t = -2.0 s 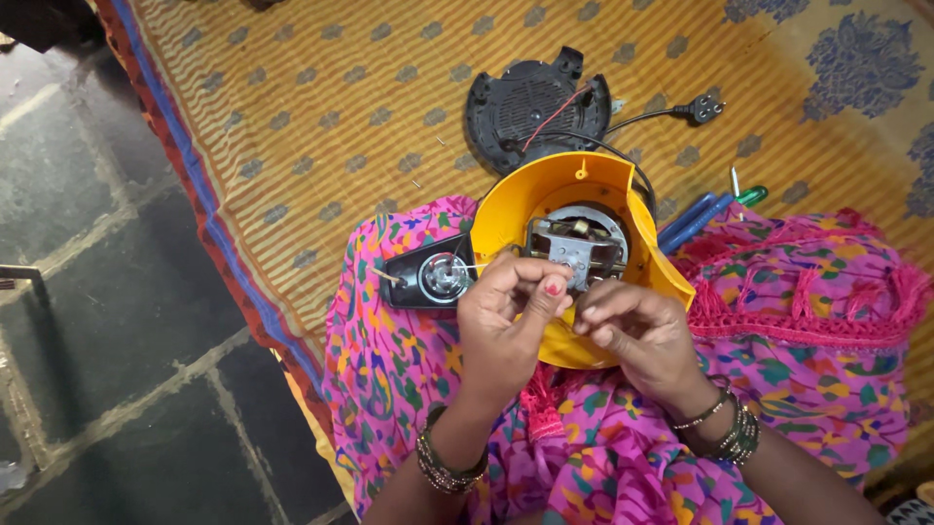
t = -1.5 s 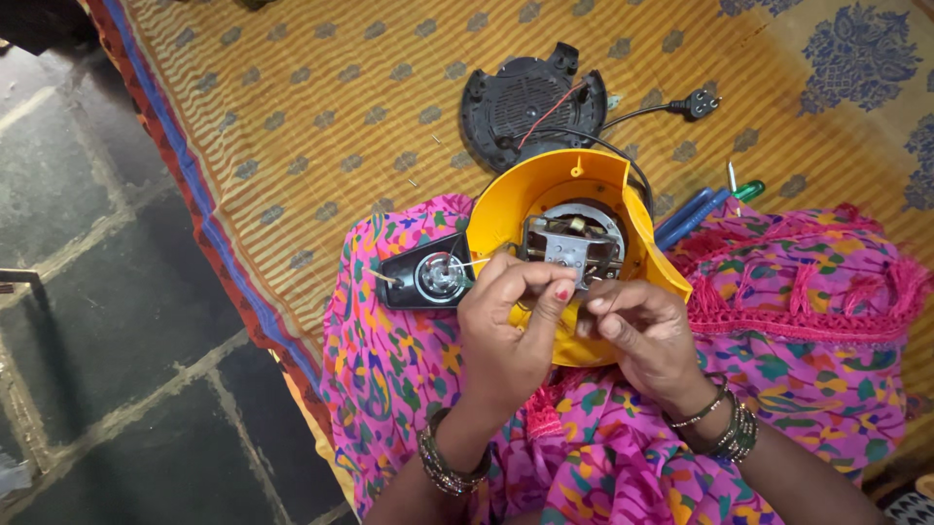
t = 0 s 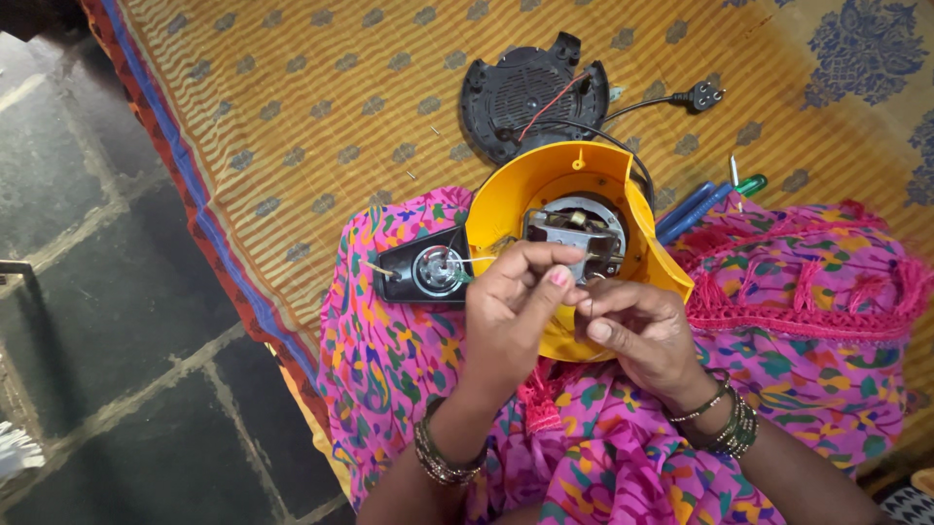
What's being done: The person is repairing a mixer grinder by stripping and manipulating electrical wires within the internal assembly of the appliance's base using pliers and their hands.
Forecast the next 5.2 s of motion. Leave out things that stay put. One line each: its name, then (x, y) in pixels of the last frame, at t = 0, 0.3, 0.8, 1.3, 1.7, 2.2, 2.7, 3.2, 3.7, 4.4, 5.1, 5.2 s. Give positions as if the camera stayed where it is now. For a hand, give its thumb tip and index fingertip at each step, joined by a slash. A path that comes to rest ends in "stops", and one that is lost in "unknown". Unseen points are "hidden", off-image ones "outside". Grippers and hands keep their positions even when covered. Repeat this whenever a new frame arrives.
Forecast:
white switch lead wire: (485, 258) (477, 263) (480, 264) (484, 260) (488, 251) (473, 263) (536, 315) (534, 316) (475, 261) (500, 272) stops
left hand: (563, 272)/(574, 253) (548, 265)/(568, 248) (554, 267)/(573, 242) (557, 265)/(575, 245) (564, 279)/(560, 244) (562, 284)/(545, 241) (546, 273)/(531, 231) (543, 273)/(529, 234) (563, 285)/(547, 245) (571, 302)/(583, 276) (573, 321)/(567, 278) (572, 320)/(569, 279)
right hand: (598, 331)/(592, 313) (600, 323)/(591, 307) (601, 322)/(590, 310) (600, 322)/(589, 310) (598, 325)/(589, 313) (601, 329)/(591, 319) (598, 332)/(588, 322) (597, 331)/(588, 324) (597, 326)/(591, 322) (608, 321)/(602, 303) (602, 309)/(595, 316) (600, 309)/(593, 316)

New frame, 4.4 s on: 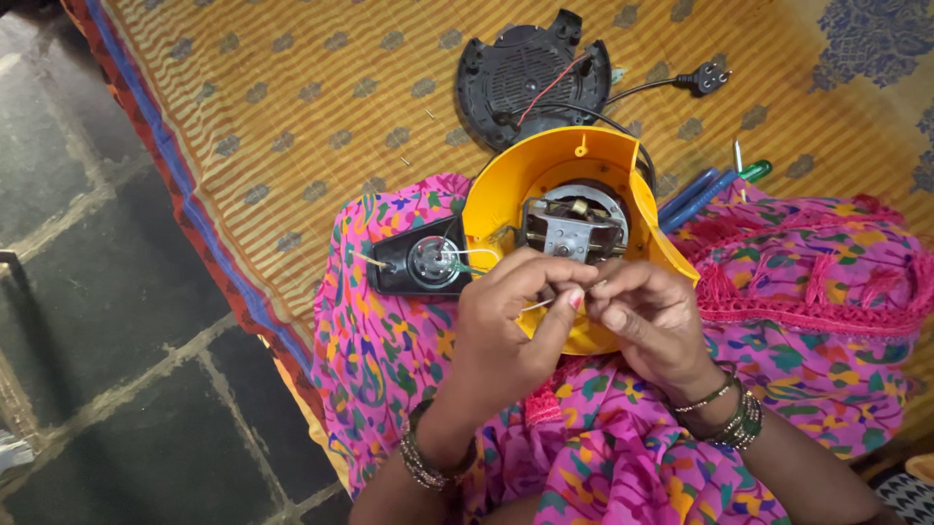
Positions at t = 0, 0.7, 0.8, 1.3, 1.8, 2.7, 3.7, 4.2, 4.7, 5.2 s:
loose white wire piece: hidden hidden hidden hidden hidden hidden hidden (612, 284) (605, 273) (607, 337)
white switch lead wire: (499, 262) (496, 270) (495, 270) (497, 268) (497, 268) (499, 264) (485, 248) (387, 247) (513, 231) (513, 231)
left hand: (573, 296)/(587, 270) (576, 316)/(570, 272) (575, 315)/(572, 273) (573, 309)/(565, 271) (574, 311)/(568, 271) (567, 308)/(559, 275) (472, 257)/(467, 247) (344, 227)/(335, 217) (370, 224)/(362, 212) (486, 289)/(489, 258)
right hand: (611, 315)/(605, 296) (605, 302)/(597, 309) (602, 302)/(595, 309) (598, 306)/(591, 301) (594, 305)/(594, 297) (597, 300)/(594, 287) (587, 318)/(583, 307) (587, 338)/(583, 339) (598, 311)/(601, 304) (611, 300)/(611, 296)

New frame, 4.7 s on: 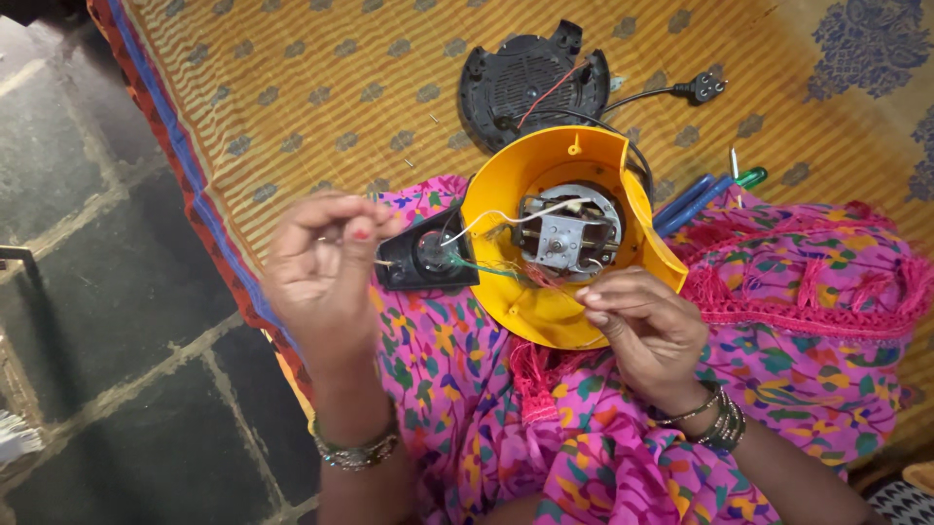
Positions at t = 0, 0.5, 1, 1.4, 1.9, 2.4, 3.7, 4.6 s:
loose white wire piece: (598, 271) (599, 334) (602, 332) (600, 334) (599, 334) (602, 332) (618, 296) (579, 286)
left hand: (367, 218)/(359, 206) (480, 285)/(484, 254) (488, 279)/(493, 262) (498, 273)/(498, 263) (507, 273)/(495, 267) (490, 265)/(485, 255) (573, 271)/(576, 264) (544, 272)/(550, 264)
right hand: (591, 308)/(594, 301) (604, 298)/(604, 293) (608, 295)/(610, 291) (605, 296)/(605, 289) (606, 295)/(607, 288) (612, 294)/(616, 284) (666, 286)/(711, 265) (586, 304)/(578, 284)

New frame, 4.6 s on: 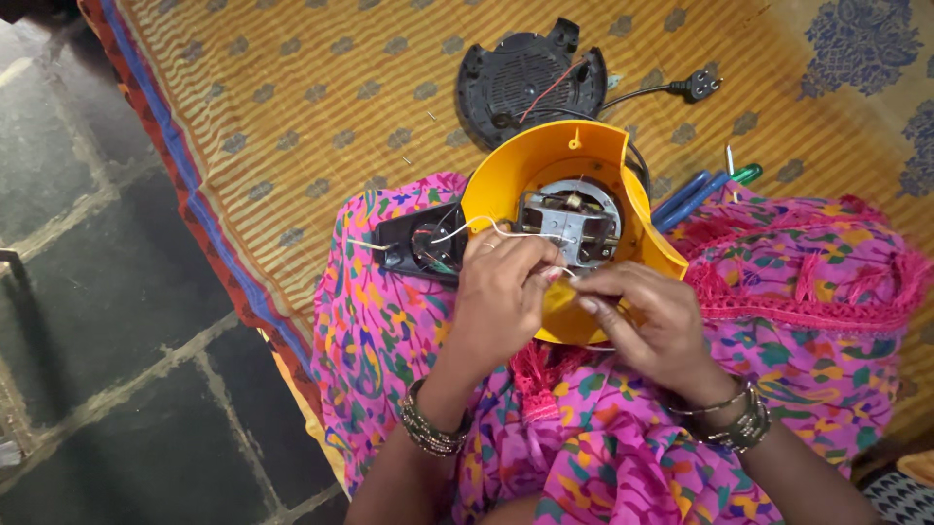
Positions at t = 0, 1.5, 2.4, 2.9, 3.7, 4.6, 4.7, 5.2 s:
loose white wire piece: (581, 284) (764, 317) (738, 303) (722, 315) (749, 313) (736, 357) (731, 364) (696, 388)
left hand: (547, 271)/(553, 262) (575, 276)/(582, 262) (575, 273)/(575, 255) (553, 255)/(545, 239) (563, 305)/(546, 309) (588, 349)/(578, 321) (607, 358)/(605, 319) (648, 329)/(644, 313)
right hand: (588, 302)/(580, 282) (814, 323)/(782, 304) (791, 300)/(758, 280) (781, 295)/(774, 258) (776, 277)/(778, 264) (710, 297)/(711, 281) (699, 308)/(700, 286) (655, 339)/(652, 323)

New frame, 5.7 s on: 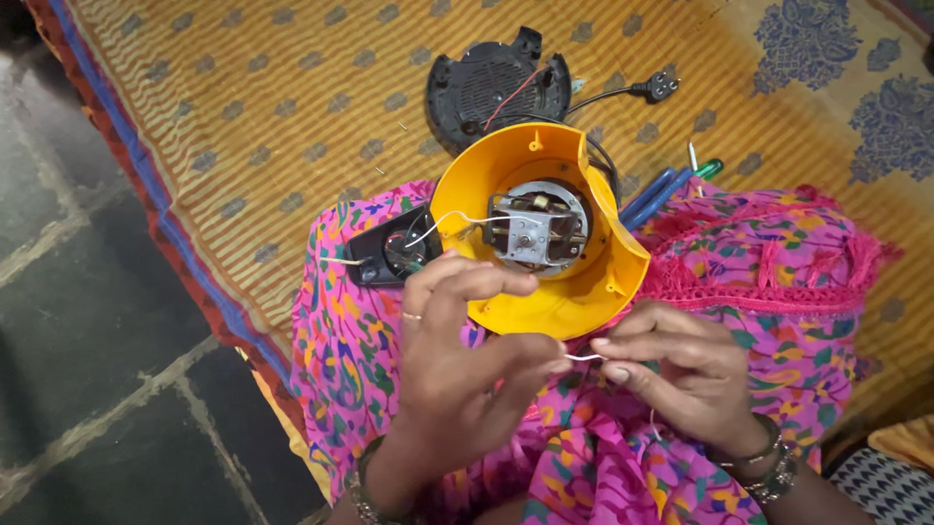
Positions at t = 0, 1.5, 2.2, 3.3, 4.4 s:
loose white wire piece: (595, 357) (708, 340) (766, 320) (665, 322) (574, 325)
left hand: (561, 365)/(548, 348) (542, 363)/(542, 354) (490, 390)/(481, 369) (601, 379)/(608, 370) (532, 344)/(533, 342)
right hand: (614, 365)/(605, 345) (760, 330)/(754, 335) (799, 313)/(807, 305) (701, 312)/(693, 292) (624, 291)/(632, 283)

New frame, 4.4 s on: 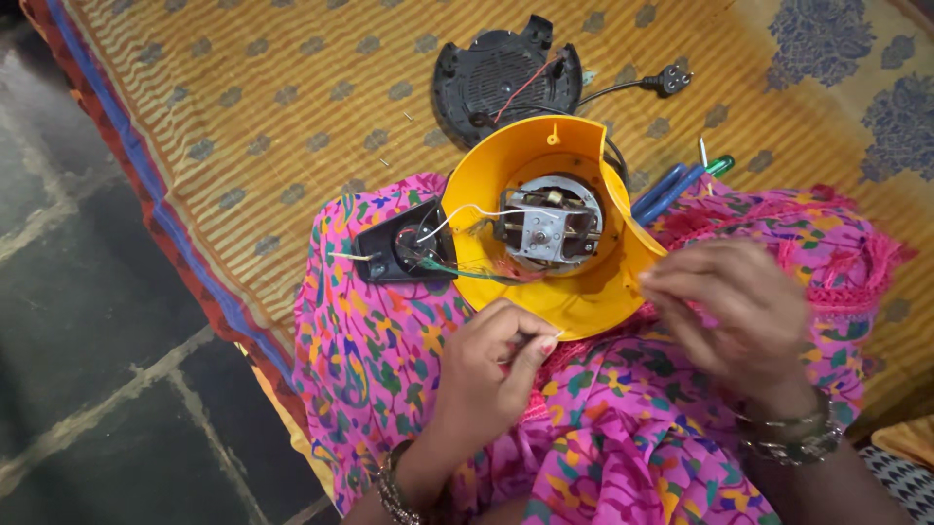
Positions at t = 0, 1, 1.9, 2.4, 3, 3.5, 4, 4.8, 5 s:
loose white wire piece: (591, 321) (542, 279) (545, 275) (543, 283) (541, 286) (540, 293) (504, 289) (511, 283) (523, 263)
left hand: (546, 341)/(547, 338) (563, 272)/(539, 242) (559, 266)/(541, 235) (556, 268)/(533, 237) (559, 268)/(541, 243) (560, 276)/(548, 257) (534, 283)/(526, 269) (518, 279)/(530, 262) (516, 281)/(540, 271)
right hand: (644, 286)/(654, 278) (595, 275)/(594, 254) (597, 265)/(594, 252) (599, 265)/(586, 242) (594, 272)/(588, 258) (605, 260)/(600, 240) (611, 254)/(598, 244) (678, 218)/(675, 204) (724, 174)/(727, 166)

